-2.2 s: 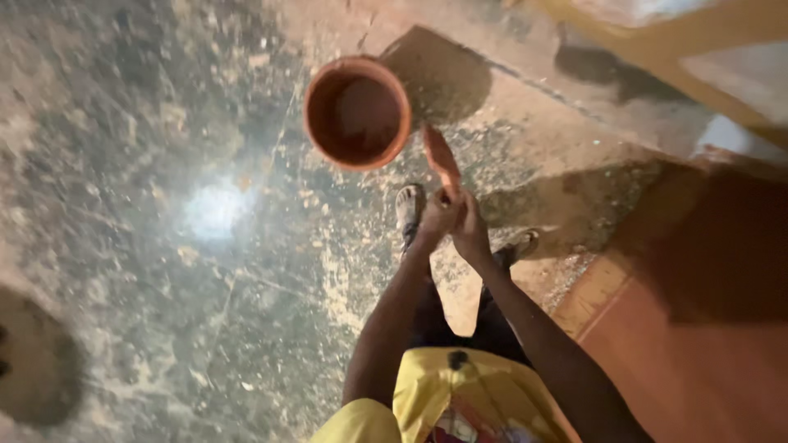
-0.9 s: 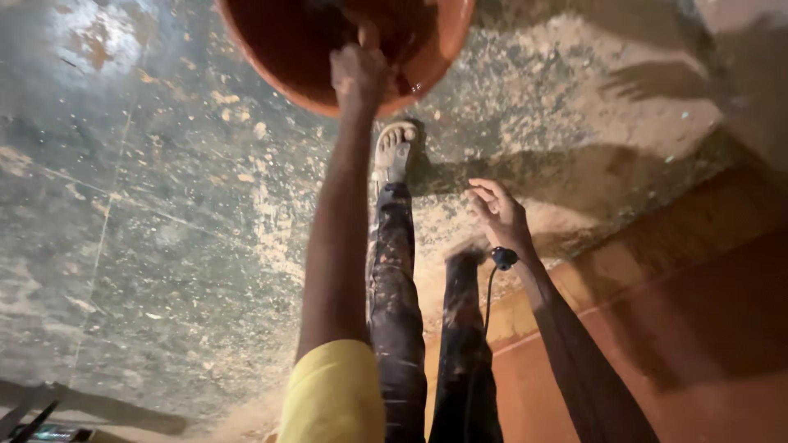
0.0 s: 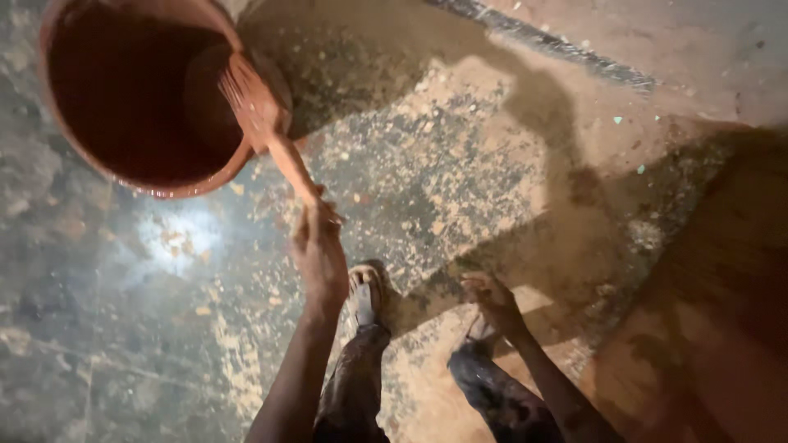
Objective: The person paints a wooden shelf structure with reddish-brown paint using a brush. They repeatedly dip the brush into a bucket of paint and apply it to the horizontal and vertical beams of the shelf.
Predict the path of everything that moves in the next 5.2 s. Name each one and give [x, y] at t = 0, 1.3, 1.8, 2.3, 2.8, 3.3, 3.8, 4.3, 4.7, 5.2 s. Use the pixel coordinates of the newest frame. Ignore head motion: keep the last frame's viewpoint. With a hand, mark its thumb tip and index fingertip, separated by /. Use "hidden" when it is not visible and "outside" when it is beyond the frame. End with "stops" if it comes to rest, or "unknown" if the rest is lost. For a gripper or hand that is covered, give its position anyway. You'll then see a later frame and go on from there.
paint-covered flat paintbrush: [276, 141] outside outside hidden hidden hidden hidden hidden hidden hidden
left hand: [317, 211]/[321, 195] outside unknown
right hand: [470, 295]/[468, 282] outside outside unknown

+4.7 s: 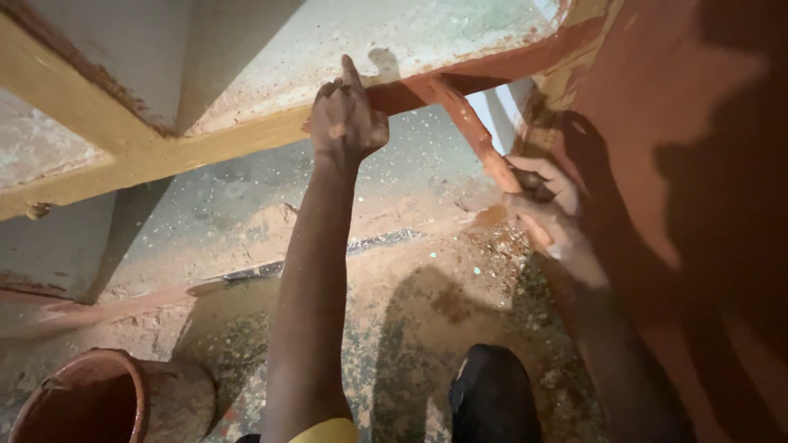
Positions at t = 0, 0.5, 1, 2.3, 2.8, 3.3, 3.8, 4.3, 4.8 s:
paint-covered flat paintbrush: [490, 158] [623, 114] [558, 168] [553, 167] outside [579, 117] [352, 144] [262, 174] [242, 158]
left hand: [362, 116]/[339, 62] [367, 119]/[341, 66] [367, 119]/[338, 59] [352, 140]/[337, 67] [354, 132]/[339, 64] [305, 138]/[282, 83] [227, 152]/[201, 108] [185, 147]/[167, 106] [176, 155]/[143, 109]
right hand: [513, 200]/[511, 163] [595, 161]/[633, 121] [572, 189]/[570, 173] [562, 192]/[569, 167] [644, 74]/[675, 39] [566, 149]/[593, 123] [349, 201]/[368, 160] [286, 214]/[289, 194] [249, 214]/[274, 180]

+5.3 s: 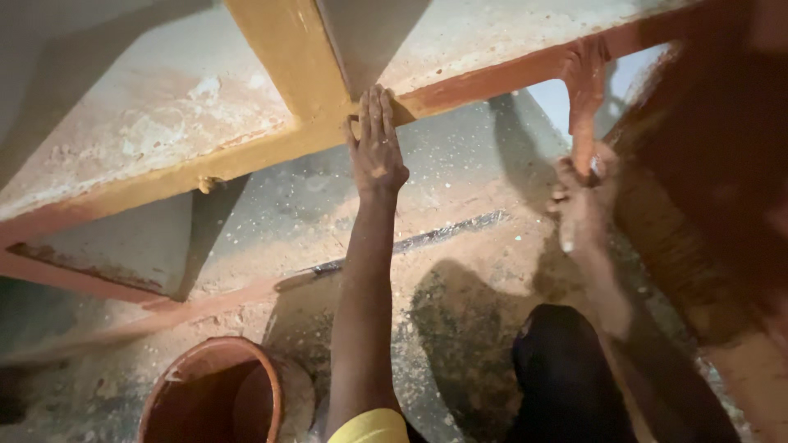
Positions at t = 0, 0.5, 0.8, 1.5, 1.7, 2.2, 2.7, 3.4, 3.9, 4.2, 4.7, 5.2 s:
paint-covered flat paintbrush: [582, 117] [534, 131] [574, 125] [516, 120] [510, 120] [419, 178] [456, 159] [480, 156] [405, 179] [496, 153] [463, 151] [411, 177]
left hand: [386, 151]/[382, 91] [395, 153]/[391, 90] [467, 163]/[427, 129] [546, 176]/[533, 136] [532, 166]/[537, 141] [455, 209]/[451, 187] [469, 208]/[475, 193] [487, 202]/[495, 185] [437, 206]/[443, 186] [499, 175]/[497, 165] [484, 181]/[489, 164] [436, 202]/[439, 186]
right hand: [557, 161]/[578, 148] [555, 165]/[553, 148] [545, 161]/[555, 145] [545, 152]/[530, 137] [541, 159]/[526, 148] [517, 124]/[522, 75] [518, 104]/[492, 72] [514, 99]/[492, 74] [523, 85]/[502, 66] [513, 80]/[496, 66] [516, 76]/[490, 63] [525, 73]/[492, 63]

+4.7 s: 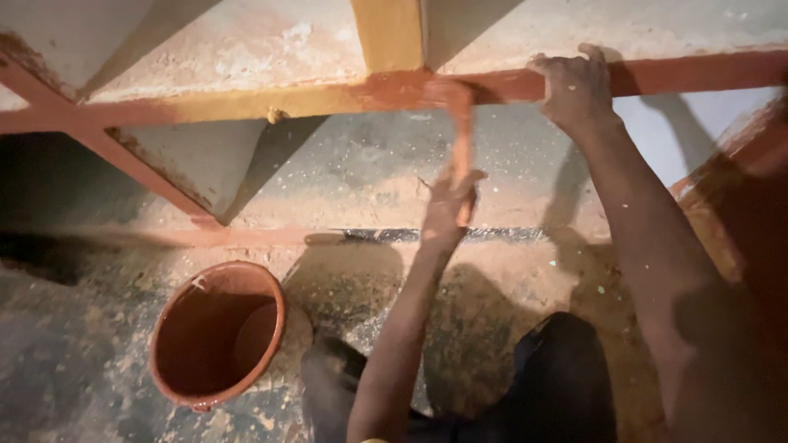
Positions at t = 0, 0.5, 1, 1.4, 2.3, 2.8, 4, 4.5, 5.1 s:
paint-covered flat paintbrush: [463, 148] [403, 159] [537, 165] [402, 173] [416, 157] [347, 160] [381, 34] outside [381, 55]
left hand: [475, 183]/[486, 168] [421, 190]/[428, 176] [525, 202]/[538, 198] [429, 199]/[437, 191] [433, 198]/[441, 185] [356, 204]/[362, 193] [361, 99]/[388, 88] [334, 34]/outside [375, 82]/[394, 61]
right hand: [555, 84]/[532, 64] [565, 83]/[534, 65] [561, 85]/[536, 76] [558, 76]/[534, 71] [550, 89]/[533, 88] [557, 96]/[539, 94] [499, 85]/[491, 59] [500, 85]/[498, 61] [504, 72]/[487, 39]

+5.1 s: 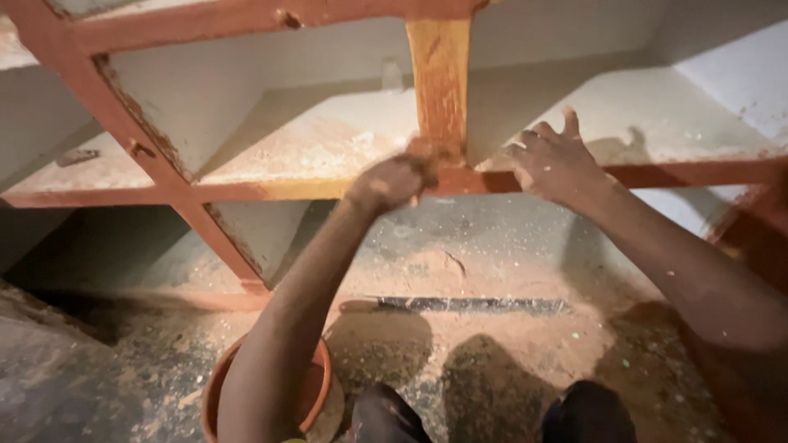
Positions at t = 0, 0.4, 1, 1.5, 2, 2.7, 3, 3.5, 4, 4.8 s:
paint-covered flat paintbrush: [428, 160] [403, 56] [403, 65] [434, 186] [412, 173] [286, 417] [292, 433] [275, 389] [358, 319] [473, 267]
left hand: [424, 180]/[438, 164] [388, 134]/[412, 118] [390, 137]/[415, 107] [427, 208]/[423, 210] [402, 220]/[421, 182] [287, 434]/[289, 415] outside/[298, 428] [268, 374]/[258, 377] [395, 319]/[395, 322] [448, 240]/[424, 221]
right hand: [529, 172]/[513, 148] [515, 57]/outside [518, 82]/[536, 55] [515, 91]/outside [479, 197]/[475, 133] [408, 362]/[398, 323] [413, 371]/[409, 340] [385, 365]/[384, 338] [388, 360]/[395, 327] [465, 274]/[483, 268]

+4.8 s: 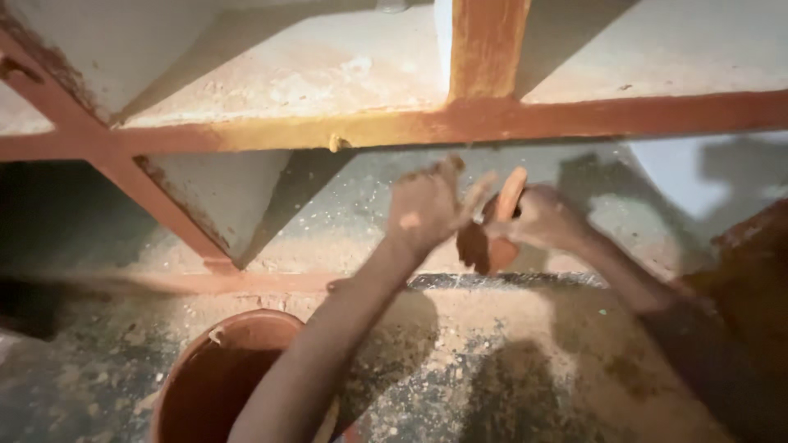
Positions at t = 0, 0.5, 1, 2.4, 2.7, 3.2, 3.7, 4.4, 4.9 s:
paint-covered flat paintbrush: [499, 224] outside outside [506, 108] [515, 112] [574, 7] [554, 142] [557, 157] [589, 78]
left hand: [483, 186]/[449, 169] [448, 133]/[426, 102] [432, 168]/[426, 157] outside outside outside [426, 159]/[424, 112] [427, 180]/[430, 118] [430, 187]/[429, 121]
right hand: [491, 231]/[508, 226] outside outside [517, 113]/[510, 84] [524, 72]/[521, 42] [604, 78]/[590, 44] [593, 145]/[540, 117] [595, 177]/[555, 154] [616, 92]/[578, 65]

